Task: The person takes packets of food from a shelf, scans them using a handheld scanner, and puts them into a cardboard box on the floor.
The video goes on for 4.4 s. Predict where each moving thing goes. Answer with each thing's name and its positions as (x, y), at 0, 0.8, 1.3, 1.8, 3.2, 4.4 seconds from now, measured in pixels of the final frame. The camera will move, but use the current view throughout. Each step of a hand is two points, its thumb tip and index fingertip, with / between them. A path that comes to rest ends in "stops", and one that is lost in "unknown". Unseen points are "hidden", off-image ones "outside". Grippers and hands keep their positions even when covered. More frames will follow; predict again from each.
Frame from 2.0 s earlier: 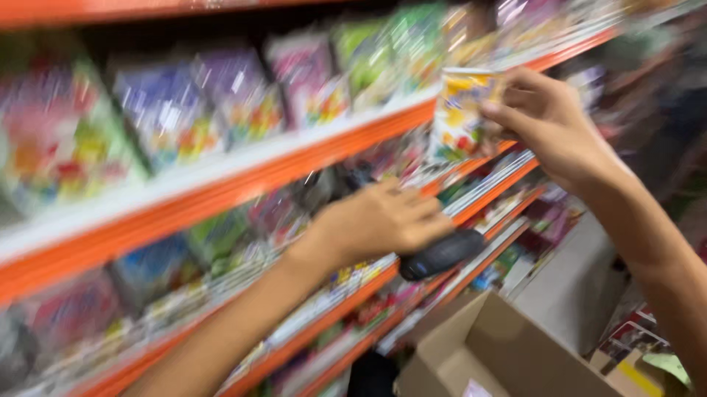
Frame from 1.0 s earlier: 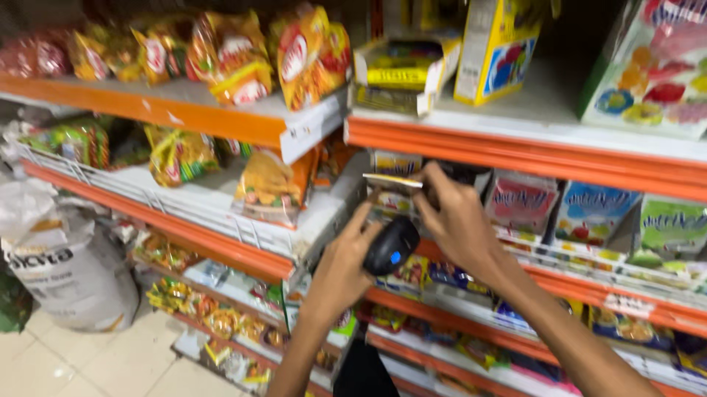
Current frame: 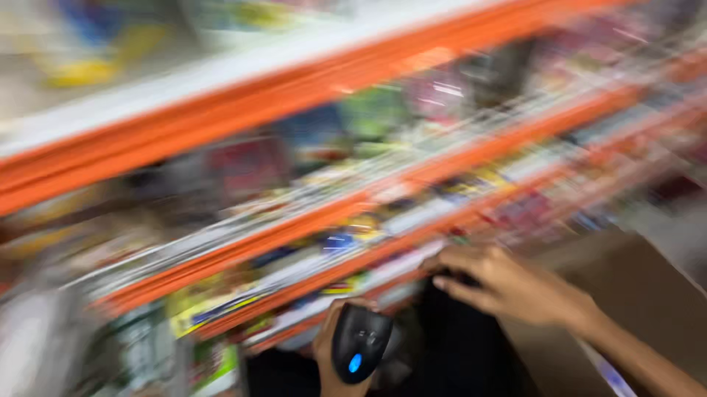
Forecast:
black handheld barcode scanner: (360, 342) (581, 370) (575, 371) (538, 358) (392, 354) (393, 357)
magenta-pink Nutrijell packet: hidden (569, 395) outside (565, 348) (391, 312) (389, 316)
left hand: (375, 327)/(368, 310) (592, 389)/(593, 369) (585, 380)/(595, 356) (569, 373)/(565, 355) (404, 359)/(399, 358) (404, 367)/(395, 360)
right hand: (439, 288)/(426, 268) (581, 395)/(572, 376) outside/(536, 377) (560, 340)/(551, 326) (401, 322)/(392, 318) (402, 320)/(404, 322)

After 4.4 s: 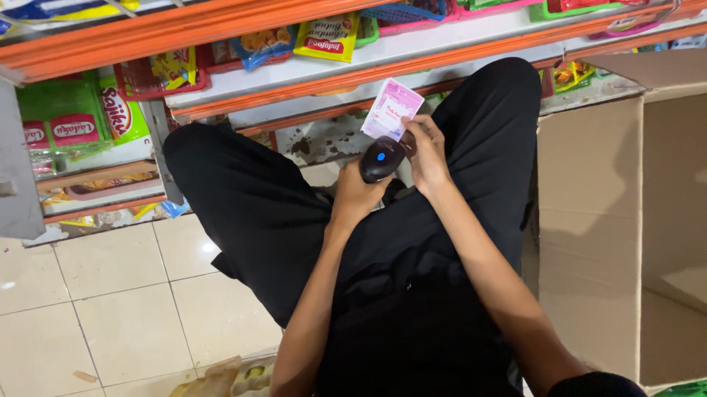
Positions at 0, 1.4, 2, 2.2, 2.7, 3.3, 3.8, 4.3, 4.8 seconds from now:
black handheld barcode scanner: (381, 159) (332, 128) (302, 110) (341, 92) hidden hidden hidden hidden hidden
magenta-pink Nutrijell packet: (392, 111) (381, 135) (372, 132) (423, 118) hidden hidden hidden hidden hidden
left hand: (391, 172)/(382, 162) (360, 136)/(357, 123) (357, 126)/(335, 119) (395, 115)/(369, 93) unknown
right hand: (406, 121)/(407, 125) (400, 135)/(387, 119) (401, 156)/(393, 142) (433, 143)/(420, 126) unknown

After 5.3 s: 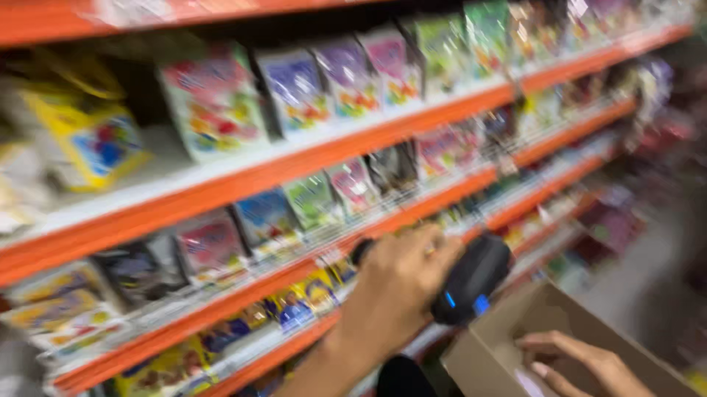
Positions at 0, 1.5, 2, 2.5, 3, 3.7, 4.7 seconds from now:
black handheld barcode scanner: (472, 277) outside outside outside outside outside outside
coral-pink Nutrijell packet: hidden outside outside outside outside outside (360, 369)
left hand: (428, 280)/(453, 242) outside/(521, 384) outside outside outside outside outside
right hand: (534, 368)/(522, 337) outside/(500, 384) outside/(513, 377) (394, 396)/(397, 388) outside outside (365, 378)/(367, 373)

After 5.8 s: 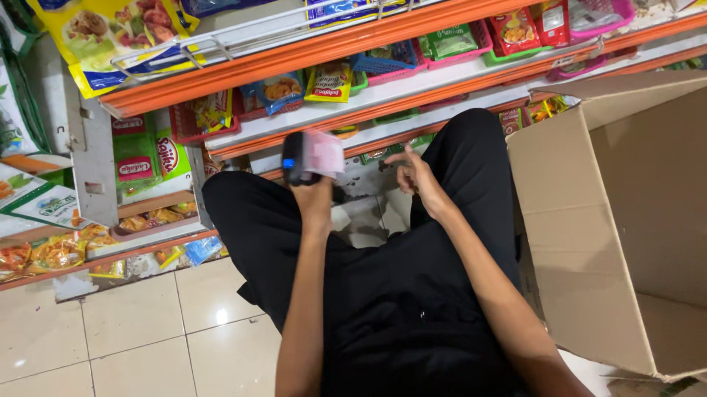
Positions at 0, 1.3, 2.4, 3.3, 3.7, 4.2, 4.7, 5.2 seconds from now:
black handheld barcode scanner: (297, 159) (324, 158) (239, 68) hidden hidden outside outside outside
coral-pink Nutrijell packet: (323, 153) (380, 167) (415, 98) hidden hidden hidden hidden outside
left hand: (334, 163)/(325, 157) (356, 165)/(349, 166) (340, 90)/(301, 84) unknown
right hand: (411, 147)/(389, 163) (385, 167)/(378, 167) (424, 81)/(422, 59) unknown

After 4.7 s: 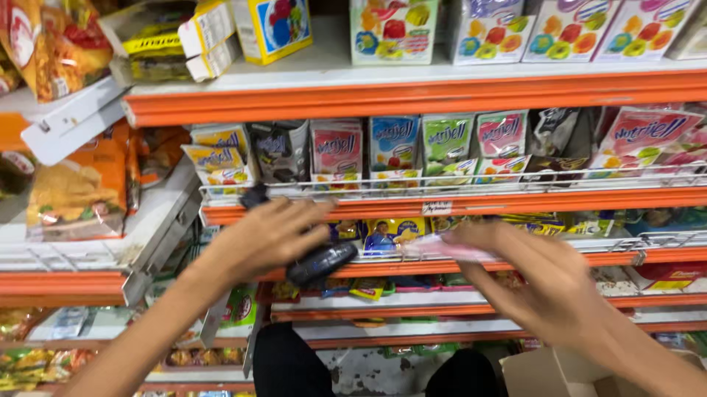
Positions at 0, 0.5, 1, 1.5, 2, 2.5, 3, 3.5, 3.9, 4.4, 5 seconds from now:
black handheld barcode scanner: (321, 264) (279, 245) (325, 225) (332, 244) outside outside outside (636, 396) outside (374, 368) outside
coral-pink Nutrijell packet: (447, 247) (343, 153) (329, 153) (338, 125) stops
magenta-pink Nutrijell packet: hidden hidden hidden hidden hidden outside outside outside outside (418, 375) (449, 372)
left hand: (301, 243)/(319, 230) (258, 243)/(276, 220) (302, 231)/(320, 199) (318, 248)/(332, 218) outside outside outside outside outside (385, 380)/(377, 367) outside/(402, 389)
right hand: (469, 266)/(457, 234) (367, 152)/(368, 141) (350, 154)/(350, 123) (396, 202)/(393, 148) outside outside outside outside outside (420, 388)/(423, 356) (459, 372)/(455, 369)

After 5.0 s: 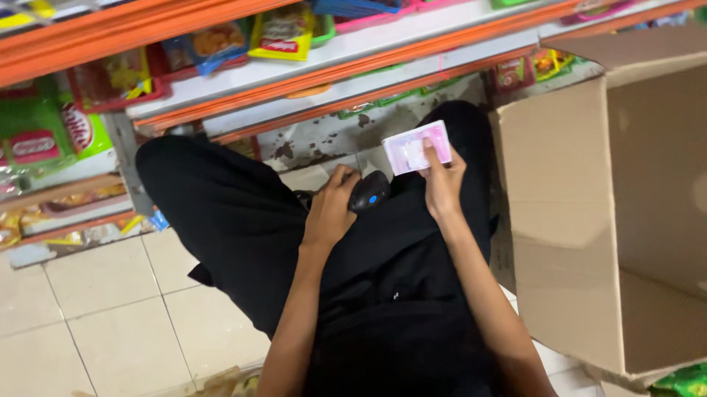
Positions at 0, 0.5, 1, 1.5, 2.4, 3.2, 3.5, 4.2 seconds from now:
black handheld barcode scanner: (368, 192) (369, 190) (355, 179) (346, 162) hidden hidden hidden hidden
magenta-pink Nutrijell packet: (418, 148) (411, 150) (392, 164) (394, 161) hidden hidden hidden hidden
left hand: (353, 204)/(360, 178) (357, 199)/(363, 178) (372, 185)/(361, 171) (365, 171)/(356, 167) unknown
right hand: (429, 144)/(424, 141) (417, 143)/(411, 146) (400, 154)/(389, 153) (390, 161)/(384, 159) unknown

